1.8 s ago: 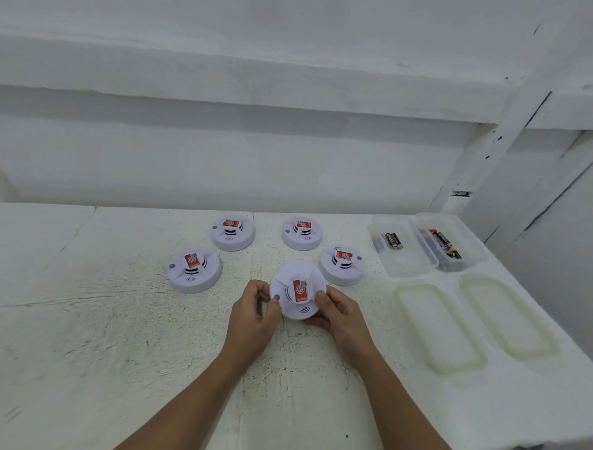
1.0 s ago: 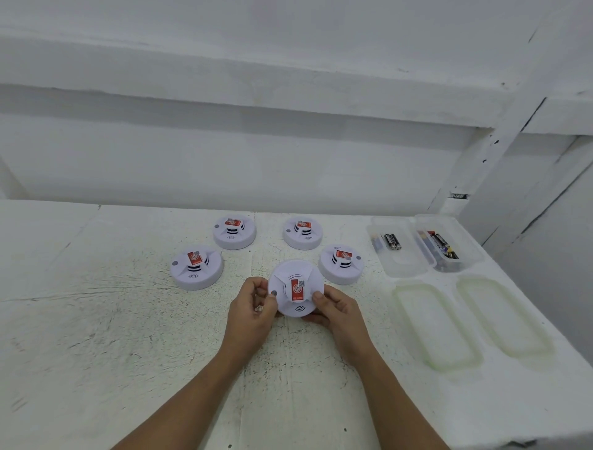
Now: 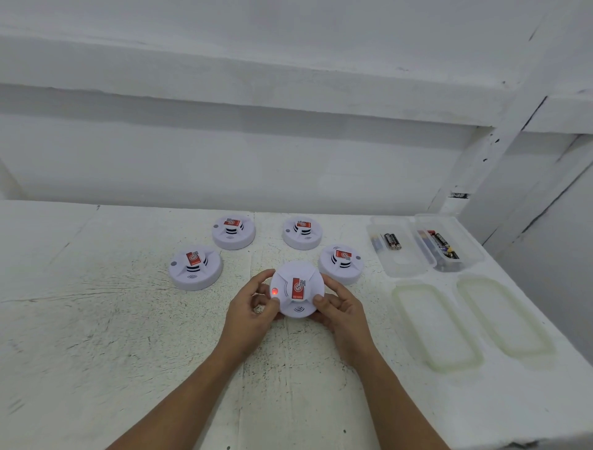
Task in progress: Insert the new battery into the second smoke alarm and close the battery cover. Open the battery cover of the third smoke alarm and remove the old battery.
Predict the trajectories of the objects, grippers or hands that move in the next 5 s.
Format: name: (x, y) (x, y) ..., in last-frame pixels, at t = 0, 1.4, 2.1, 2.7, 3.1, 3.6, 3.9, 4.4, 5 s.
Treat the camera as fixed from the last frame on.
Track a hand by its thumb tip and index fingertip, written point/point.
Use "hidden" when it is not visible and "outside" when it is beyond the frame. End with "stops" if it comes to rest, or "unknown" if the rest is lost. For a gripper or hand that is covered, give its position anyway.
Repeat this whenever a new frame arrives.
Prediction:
white round smoke alarm: (297, 289) (296, 290) (296, 290) (295, 292) (288, 286) (277, 262) stops
left hand: (279, 297)/(278, 271) (278, 298)/(275, 269) (278, 298)/(274, 268) (275, 298)/(273, 267) (266, 286)/(263, 278) (254, 263)/(252, 249) (256, 264)/(260, 258) (232, 255)/(231, 238) (172, 269)/(168, 254)
right hand: (313, 297)/(314, 274) (310, 299)/(315, 276) (311, 300)/(315, 276) (308, 302)/(314, 276) (299, 295)/(307, 275) (292, 265)/(289, 265) (292, 263)/(291, 268) (277, 246)/(280, 231) (207, 271)/(208, 269)

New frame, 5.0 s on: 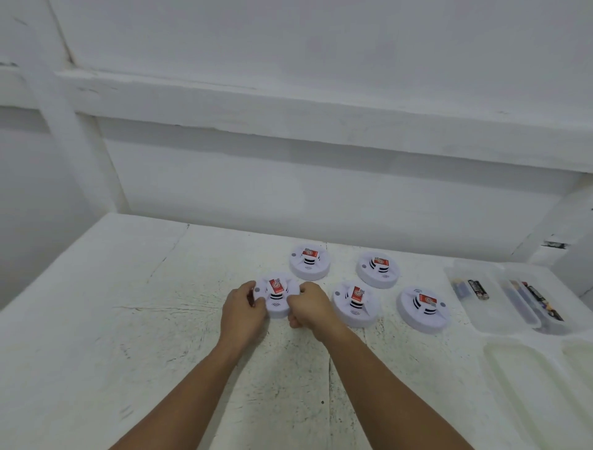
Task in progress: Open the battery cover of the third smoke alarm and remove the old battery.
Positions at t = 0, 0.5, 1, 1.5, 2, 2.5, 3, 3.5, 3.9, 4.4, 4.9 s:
white round smoke alarm: (276, 294) (303, 303) (397, 364) (411, 370) (417, 382) stops
white plastic battery cover plate: hidden hidden hidden (432, 365) (445, 382) (435, 378) (427, 376) (432, 377) (439, 380) (445, 353) (464, 356)
left hand: (260, 296)/(255, 280) (289, 294)/(284, 286) (380, 372)/(379, 346) (390, 378)/(403, 348) (441, 443)/(415, 350) (454, 433)/(419, 347) (449, 429)/(417, 344) (443, 433)/(421, 352) (434, 431)/(409, 347) (438, 431)/(410, 351) (439, 431)/(415, 349)
right hand: (292, 302)/(292, 299) (328, 287)/(328, 297) (422, 353)/(429, 361) (437, 379)/(429, 367) (439, 398)/(429, 389) (429, 387)/(414, 373) (430, 389)/(416, 379) (432, 386)/(420, 378) (430, 393)/(426, 378) (428, 366)/(438, 350) (449, 384)/(456, 362)

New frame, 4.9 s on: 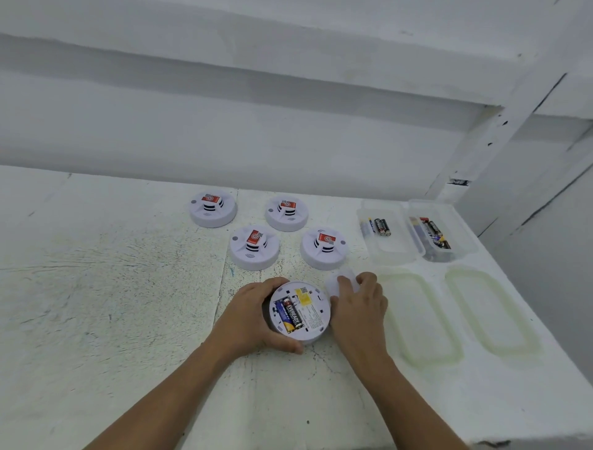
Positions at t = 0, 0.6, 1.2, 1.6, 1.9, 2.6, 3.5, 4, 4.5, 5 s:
white plastic battery cover plate: (343, 286) (346, 292) (350, 299) stops
black AA battery: (293, 313) (293, 313) (295, 313) (296, 313) (296, 313) (378, 208) hidden hidden (389, 228) (389, 228)
right hand: (336, 313)/(342, 293) (332, 271)/(326, 271) (288, 289)/(286, 294) (288, 287)/(289, 293) (289, 298)/(294, 292) (386, 207)/(388, 201) (387, 229)/(377, 226) (372, 225)/(368, 222) (297, 318)/(288, 313) (300, 316)/(298, 322)

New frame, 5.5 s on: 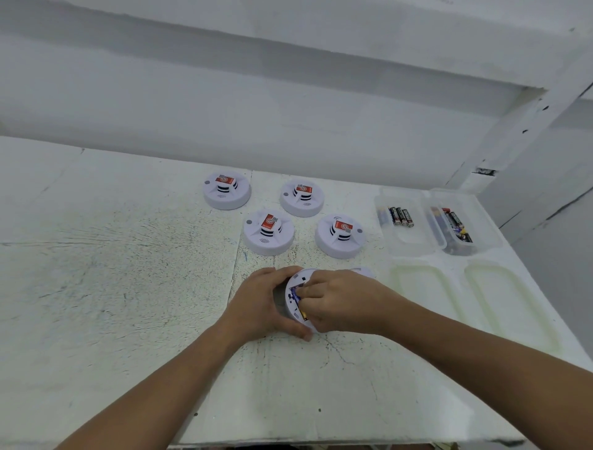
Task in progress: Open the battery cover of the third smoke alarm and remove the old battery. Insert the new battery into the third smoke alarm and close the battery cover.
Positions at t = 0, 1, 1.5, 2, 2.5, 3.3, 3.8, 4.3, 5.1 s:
white round smoke alarm: (311, 300) (317, 300) (318, 295) (320, 293) (320, 294) (322, 292) (324, 293) (322, 294) (317, 293)
blue and yellow AA battery: (299, 303) (362, 238) (397, 213) stops
black AA battery: hidden hidden hidden hidden hidden hidden (454, 193) (333, 257) (308, 302)
left hand: (313, 343)/(309, 271) (318, 339)/(306, 270) (322, 339)/(315, 272) (326, 339)/(314, 271) (324, 338)/(316, 271) (327, 338)/(316, 270) (330, 337)/(322, 271) (328, 333)/(326, 273) (319, 333)/(316, 269)
right hand: (321, 314)/(320, 313) (366, 245)/(365, 236) (408, 223)/(408, 224) (397, 228)/(395, 224) (417, 211)/(410, 214) (461, 234)/(456, 233) (457, 185)/(457, 183) (338, 268)/(335, 249) (319, 306)/(309, 304)

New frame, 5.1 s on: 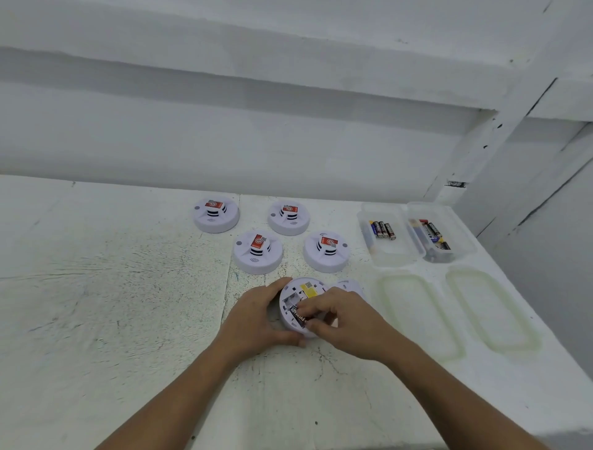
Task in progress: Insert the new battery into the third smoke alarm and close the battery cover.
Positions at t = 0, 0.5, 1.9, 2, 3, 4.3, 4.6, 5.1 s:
blue and yellow AA battery: hidden hidden hidden hidden hidden hidden (433, 227) (377, 224)
left hand: (311, 345)/(305, 283) (311, 343)/(301, 280) (311, 343)/(297, 279) (312, 342)/(299, 281) (313, 345)/(306, 283) (318, 342)/(316, 276) (317, 343)/(317, 274) (315, 343)/(312, 287)
right hand: (309, 318)/(300, 317) (308, 323)/(299, 317) (305, 320)/(294, 315) (304, 321)/(292, 317) (396, 200)/(387, 204) (437, 232)/(440, 231) (436, 224)/(439, 220) (373, 226)/(377, 212)

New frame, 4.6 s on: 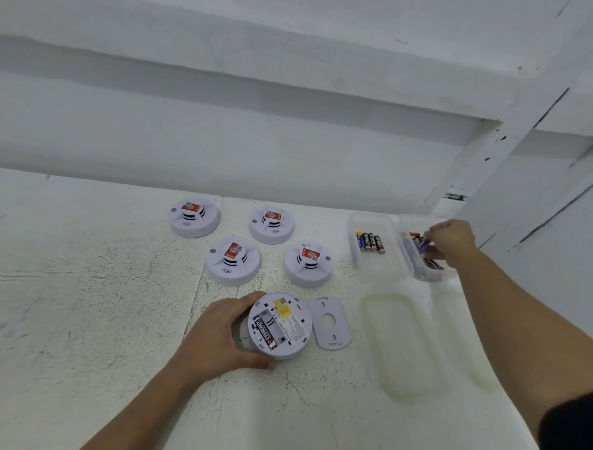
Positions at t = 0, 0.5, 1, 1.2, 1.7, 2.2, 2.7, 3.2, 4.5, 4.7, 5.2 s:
white plastic battery cover plate: (329, 323) (329, 323) hidden hidden hidden hidden hidden hidden (322, 314) (323, 313) (287, 320)
blue and yellow AA battery: (425, 244) (358, 241) (273, 316) (271, 322) (271, 327) (271, 330) (274, 328) (273, 328) (269, 331) stops
left hand: (281, 372)/(284, 296) (278, 371)/(280, 309) (280, 366)/(277, 302) (281, 365)/(274, 298) (284, 360)/(267, 294) (284, 359)/(268, 295) (284, 359)/(265, 294) (283, 359)/(265, 294) (281, 369)/(271, 295) stops
right hand: (429, 240)/(432, 237) (354, 243)/(359, 228) (265, 318)/(273, 306) (266, 323)/(270, 311) (267, 328)/(270, 316) (264, 318)/(264, 317) (264, 314)/(279, 284) (263, 313)/(277, 292) (318, 322)/(331, 333) (314, 309)/(321, 320) (292, 343)/(289, 328)

